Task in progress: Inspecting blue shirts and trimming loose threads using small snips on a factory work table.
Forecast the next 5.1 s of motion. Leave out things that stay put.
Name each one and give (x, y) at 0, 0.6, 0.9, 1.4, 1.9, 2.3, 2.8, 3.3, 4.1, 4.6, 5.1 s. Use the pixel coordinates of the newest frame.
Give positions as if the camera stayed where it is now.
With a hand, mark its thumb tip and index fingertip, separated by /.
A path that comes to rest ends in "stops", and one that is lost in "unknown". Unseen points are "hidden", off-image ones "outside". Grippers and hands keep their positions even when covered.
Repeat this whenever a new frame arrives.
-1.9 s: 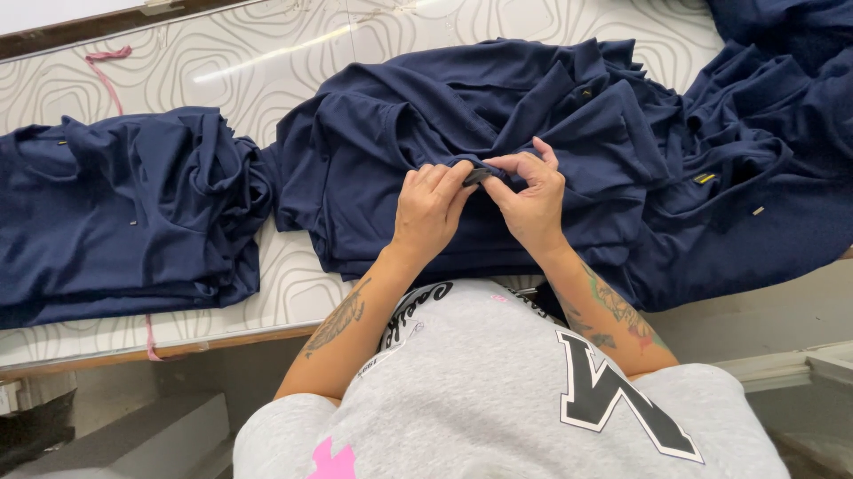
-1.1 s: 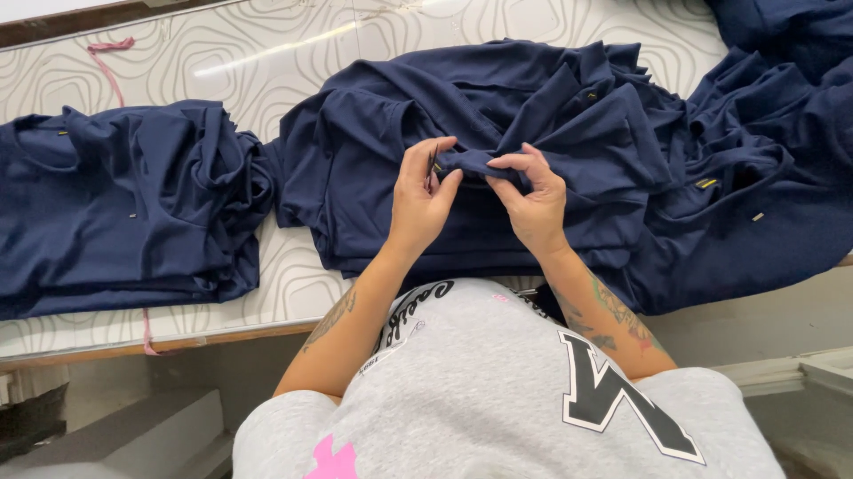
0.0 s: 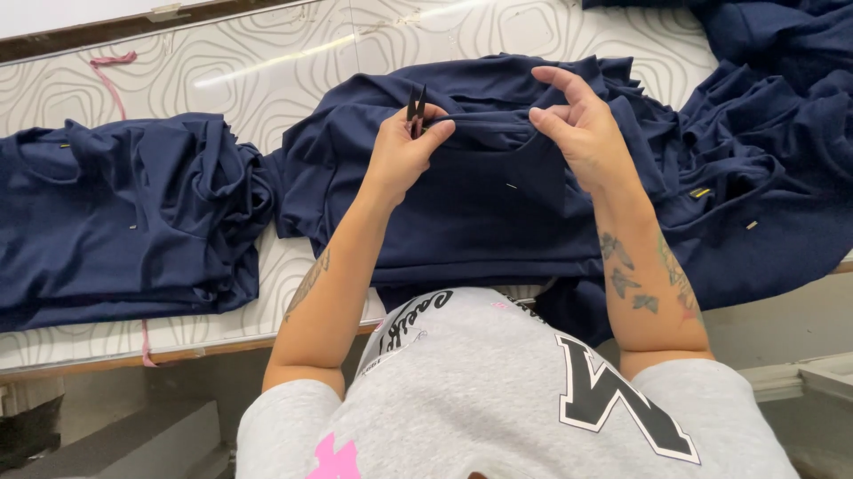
small black thread snips: (417, 113) (419, 110) (429, 118) (449, 167) (428, 179) (436, 199) (449, 217) (443, 200) (443, 196) (468, 194) (480, 200)
navy blue T-shirt: (480, 186) (478, 182) (481, 184) (484, 170) (472, 167) (472, 170) (474, 170) (477, 169) stops
left hand: (451, 124)/(447, 124) (451, 120)/(447, 119) (456, 124)/(450, 113) (480, 166)/(481, 157) (468, 193)/(464, 187) (470, 207)/(467, 199) (470, 207)/(471, 202) (460, 198)/(461, 197) (456, 192)/(456, 191) (475, 205)/(468, 185) (481, 209)/(482, 196)
right hand: (532, 113)/(534, 75) (524, 108)/(521, 80) (528, 126)/(525, 99) (513, 153)/(522, 119) (492, 191)/(502, 167) (489, 199)/(502, 185) (483, 201)/(510, 185) (487, 196)/(509, 188) (494, 194)/(514, 187) (500, 190)/(517, 184) (506, 193)/(521, 188)

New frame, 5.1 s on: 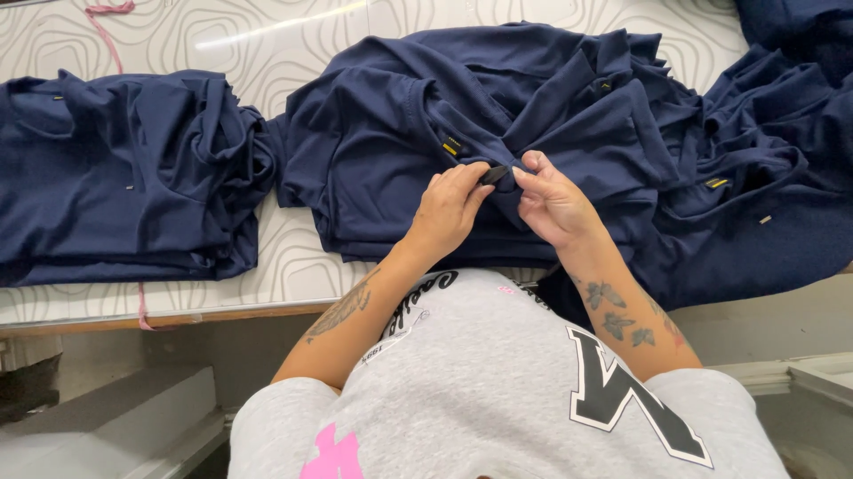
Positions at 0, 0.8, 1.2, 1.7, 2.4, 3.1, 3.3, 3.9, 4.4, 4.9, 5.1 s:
small black thread snips: (489, 176) (458, 192) (454, 194) (455, 196) (459, 193) (478, 196) (470, 198) (434, 193) (469, 182) (474, 191) (479, 193)
left hand: (489, 185)/(491, 172) (485, 191)/(480, 176) (481, 187)/(482, 181) (479, 186)/(482, 180) (479, 188)/(481, 187) (482, 185)/(488, 184) (485, 190)/(487, 188) (453, 185)/(454, 186) (489, 176)/(492, 171) (483, 178)/(486, 175) (484, 181)/(485, 182)
right hand: (515, 171)/(531, 166) (509, 181)/(511, 164) (506, 179)/(517, 144) (502, 178)/(519, 138) (509, 173)/(521, 149) (502, 176)/(523, 146) (506, 174)/(523, 150) (519, 164)/(525, 146) (512, 171)/(519, 146) (506, 172)/(528, 141) (500, 172)/(533, 140)

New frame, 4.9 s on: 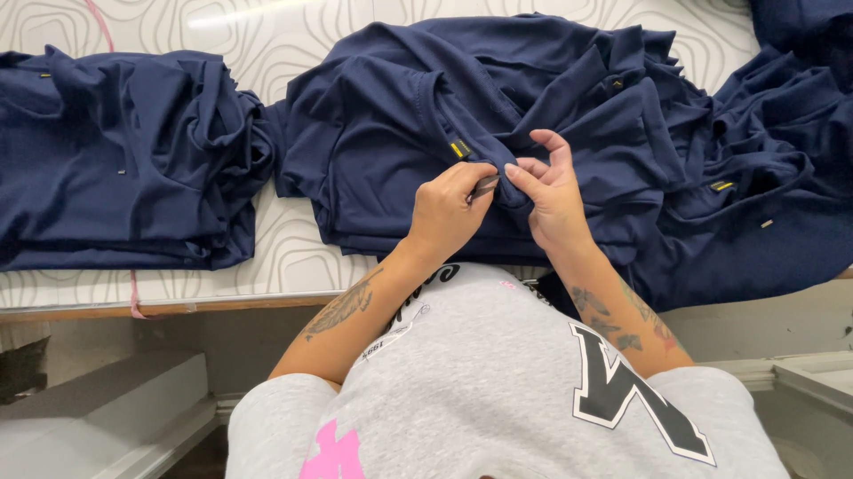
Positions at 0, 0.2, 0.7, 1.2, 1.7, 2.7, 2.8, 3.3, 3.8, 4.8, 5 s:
small black thread snips: (481, 188) (487, 191) (469, 185) (480, 168) (499, 171) (501, 173) (501, 173) (475, 181) (492, 187) (463, 182) (489, 167)

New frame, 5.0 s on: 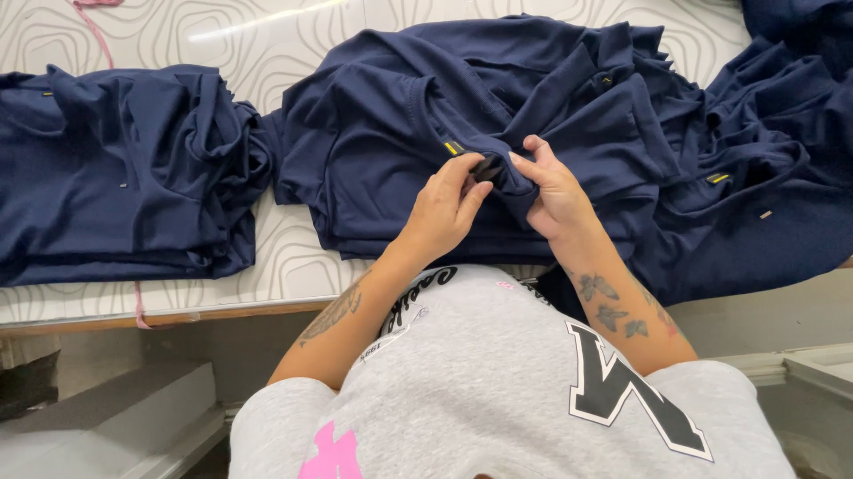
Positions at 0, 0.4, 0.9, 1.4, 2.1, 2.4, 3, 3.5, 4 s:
small black thread snips: (482, 168) (494, 173) (494, 173) (489, 168) (472, 178) (468, 179) (464, 175) (490, 181) (454, 152)
left hand: (489, 181)/(483, 160) (497, 184)/(497, 169) (497, 183)/(498, 168) (491, 176)/(494, 162) (501, 180)/(493, 158) (495, 167)/(496, 163) (490, 167)/(493, 164) (497, 172)/(499, 172) (487, 145)/(489, 138)

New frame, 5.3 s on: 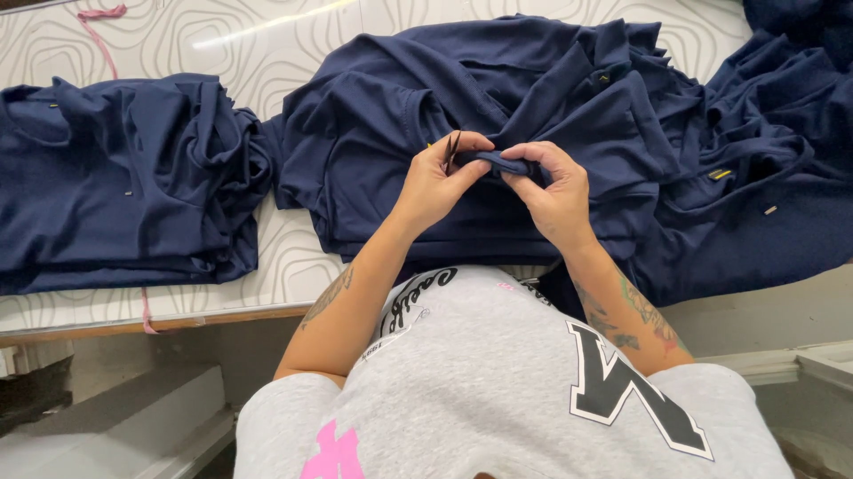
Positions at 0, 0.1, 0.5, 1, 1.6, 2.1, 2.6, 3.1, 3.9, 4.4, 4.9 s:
small black thread snips: (452, 152) (448, 151) (455, 135) (488, 178) (487, 182) (489, 176) (482, 173) (483, 168) (294, 224) hidden hidden
navy blue T-shirt: (485, 146) (486, 147) (487, 146) (487, 146) (484, 148) (485, 146) (485, 145) (482, 147) (454, 173) (237, 167) outside
left hand: (488, 163)/(489, 142) (484, 160)/(487, 141) (466, 155)/(474, 122) (491, 193)/(508, 199) (487, 194)/(503, 200) (490, 190)/(509, 196) (486, 187)/(506, 191) (478, 182)/(494, 187) (311, 227)/(304, 225) unknown
right hand: (498, 170)/(502, 152) (496, 180)/(507, 141) (509, 165)/(500, 162) (515, 158)/(505, 158) (497, 164)/(493, 167) (513, 149)/(506, 156) (511, 152)/(505, 158) (514, 142)/(511, 137) (683, 204)/(693, 234) unknown

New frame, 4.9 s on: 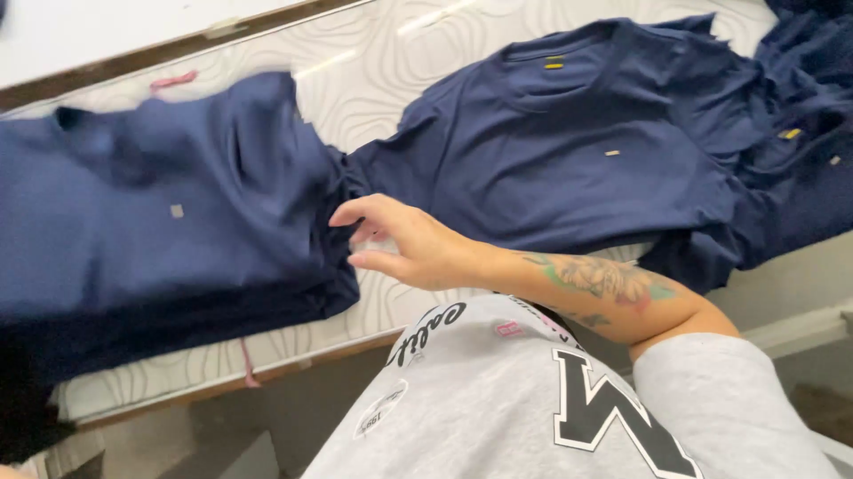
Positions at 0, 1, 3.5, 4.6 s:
small black thread snips: hidden (490, 64) hidden (512, 76)
navy blue T-shirt: (153, 200) (274, 179) hidden hidden
navy blue T-shirt: (560, 149) (634, 111) hidden (303, 165)
navy blue T-shirt: hidden hidden (580, 145) (650, 117)
left hand: outside (486, 73)/(492, 60) unknown
right hand: (356, 241)/(346, 200) (645, 30)/(635, 32) (388, 233)/(381, 215) (639, 39)/(645, 26)

